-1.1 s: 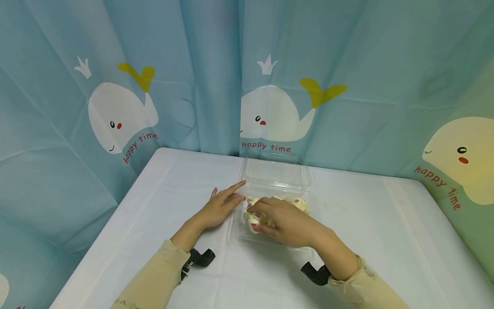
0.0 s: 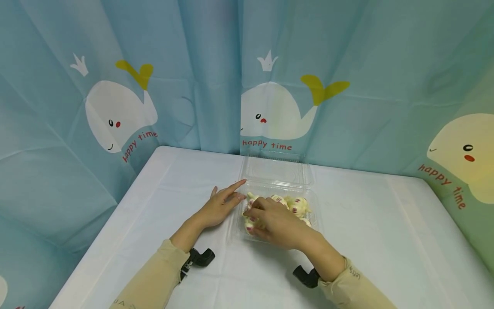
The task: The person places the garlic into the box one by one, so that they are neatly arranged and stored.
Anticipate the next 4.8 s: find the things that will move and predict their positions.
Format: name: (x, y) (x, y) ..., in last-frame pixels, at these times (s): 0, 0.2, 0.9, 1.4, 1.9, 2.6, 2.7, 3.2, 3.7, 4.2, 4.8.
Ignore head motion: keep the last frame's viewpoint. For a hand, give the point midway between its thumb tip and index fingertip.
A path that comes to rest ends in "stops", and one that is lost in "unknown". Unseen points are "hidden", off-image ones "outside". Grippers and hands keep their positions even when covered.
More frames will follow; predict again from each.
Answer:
right hand: (255, 224) (256, 224) (265, 213) (284, 196) (312, 181) (326, 184) (325, 186) (323, 191) stops

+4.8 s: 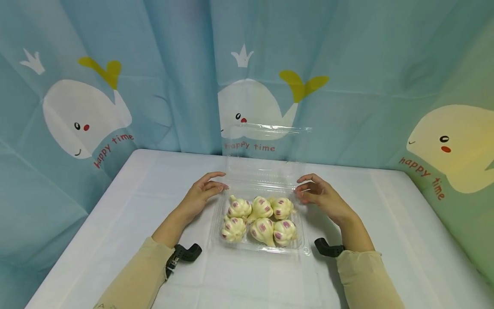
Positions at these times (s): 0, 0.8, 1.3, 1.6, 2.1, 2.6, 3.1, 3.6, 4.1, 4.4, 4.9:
clear plastic clamshell box: (262, 197) (263, 213) (263, 214) stops
left hand: (234, 181) (233, 184) (232, 183) (233, 183) (234, 184) (234, 185) (234, 184) (223, 191) (220, 219) (222, 234) (224, 238)

